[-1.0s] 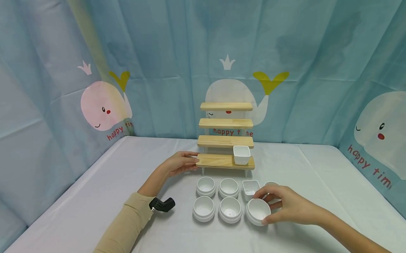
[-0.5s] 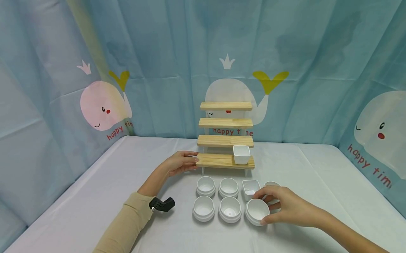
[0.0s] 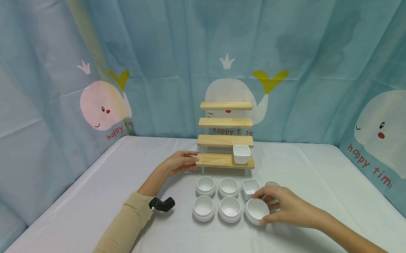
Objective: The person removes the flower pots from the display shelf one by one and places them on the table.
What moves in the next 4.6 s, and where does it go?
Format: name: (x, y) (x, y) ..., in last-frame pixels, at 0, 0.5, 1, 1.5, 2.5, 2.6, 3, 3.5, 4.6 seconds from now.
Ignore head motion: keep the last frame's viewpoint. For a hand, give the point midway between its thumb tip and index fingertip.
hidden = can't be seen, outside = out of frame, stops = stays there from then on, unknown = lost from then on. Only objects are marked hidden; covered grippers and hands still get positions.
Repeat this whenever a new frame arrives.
right hand: (252, 213) (252, 213) (254, 209) (258, 199) (261, 186) (261, 185) (260, 178) (256, 170) (250, 154)

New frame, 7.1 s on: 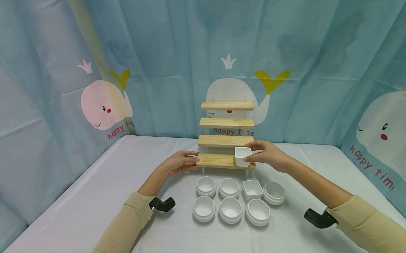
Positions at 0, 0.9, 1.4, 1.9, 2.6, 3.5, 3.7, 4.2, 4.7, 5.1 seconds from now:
square white flower pot: (243, 156) (247, 157) (251, 159) (256, 164) (264, 172) (273, 182) (275, 185) (282, 192) (285, 201) (284, 207)
right hand: (241, 153) (245, 153) (250, 156) (255, 161) (263, 169) (273, 179) (276, 182) (284, 190) (286, 200) (286, 207)

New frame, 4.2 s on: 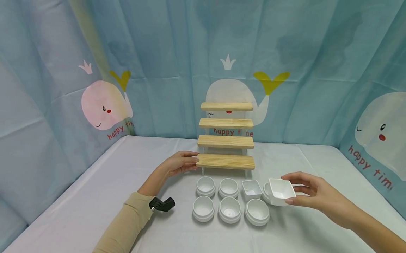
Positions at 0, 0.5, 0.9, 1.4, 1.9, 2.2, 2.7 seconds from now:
square white flower pot: (281, 192) (284, 201) (283, 206) (282, 211) stops
right hand: (283, 190) (285, 200) (284, 207) (283, 211) stops

